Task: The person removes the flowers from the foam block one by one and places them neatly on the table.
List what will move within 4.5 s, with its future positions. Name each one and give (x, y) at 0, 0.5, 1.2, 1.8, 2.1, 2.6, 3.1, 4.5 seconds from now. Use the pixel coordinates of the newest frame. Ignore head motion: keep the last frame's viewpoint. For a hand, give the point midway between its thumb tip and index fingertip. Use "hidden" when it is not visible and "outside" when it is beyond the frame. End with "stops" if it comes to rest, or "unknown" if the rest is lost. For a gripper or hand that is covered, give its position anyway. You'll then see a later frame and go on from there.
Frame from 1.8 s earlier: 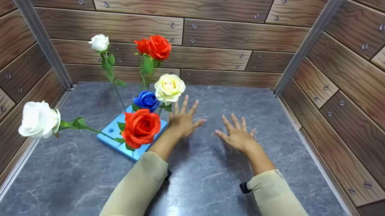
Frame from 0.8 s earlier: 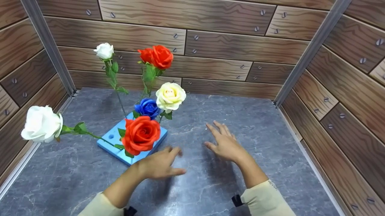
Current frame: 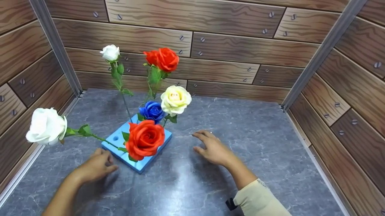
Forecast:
pale yellow rose: (176, 100) (176, 100) (176, 100) (177, 106) (177, 104) (176, 100) hidden (188, 82)
left hand: (124, 167) (115, 149) (123, 141) (126, 143) stops
right hand: (197, 142) (183, 137) (168, 136) (168, 137) (170, 137) (171, 135) unknown

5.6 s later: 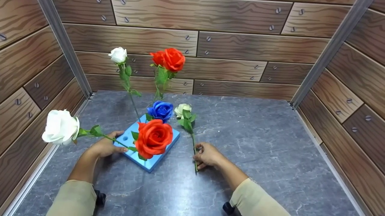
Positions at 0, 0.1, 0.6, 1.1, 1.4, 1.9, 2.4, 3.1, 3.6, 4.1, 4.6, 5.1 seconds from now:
red rose: (154, 139) (154, 139) (154, 139) (154, 139) (154, 139) (154, 139) (154, 139) (155, 140) (149, 136) (174, 115) (193, 105) (189, 72)
right hand: (200, 154) (199, 154) (199, 156) (197, 150) (190, 147) (170, 149) (157, 151) (156, 150) (155, 153) (153, 152) (158, 147) (167, 144)

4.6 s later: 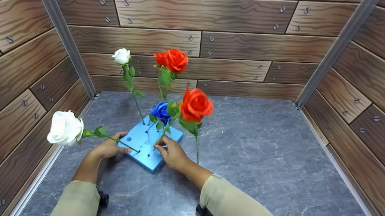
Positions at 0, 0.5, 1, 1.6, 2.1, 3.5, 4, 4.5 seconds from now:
red rose: (196, 106) (193, 73) (197, 67) (203, 73) (209, 81) (203, 106) stops
right hand: (162, 148) (170, 145) (183, 143) (199, 147) (213, 151) (218, 158) (218, 159) (211, 152)

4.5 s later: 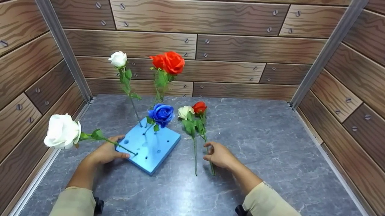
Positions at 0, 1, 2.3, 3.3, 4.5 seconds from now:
white rose: (63, 131) (63, 131) (65, 133) (110, 126) (124, 93)
right hand: (208, 153) (152, 151) (136, 154) (141, 153) (149, 150)

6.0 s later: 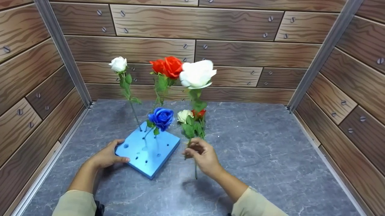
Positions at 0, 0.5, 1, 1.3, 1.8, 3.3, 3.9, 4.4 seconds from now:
white rose: (197, 75) (213, 75) (219, 78) (217, 82) (222, 93) (212, 112) stops
right hand: (192, 149) (210, 152) (220, 153) (225, 154) (229, 156) (227, 161) (226, 156) (211, 148)

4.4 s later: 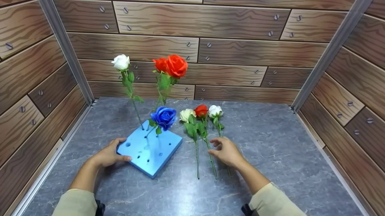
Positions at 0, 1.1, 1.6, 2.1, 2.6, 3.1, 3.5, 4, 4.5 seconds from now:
red rose: (176, 67) (176, 67) (176, 67) (178, 68) (184, 67) (194, 68) (198, 71) (206, 56) (214, 59)
right hand: (213, 148) (174, 130) (167, 134) (168, 136) (170, 134) (169, 134) (169, 133) (173, 129) (176, 124)

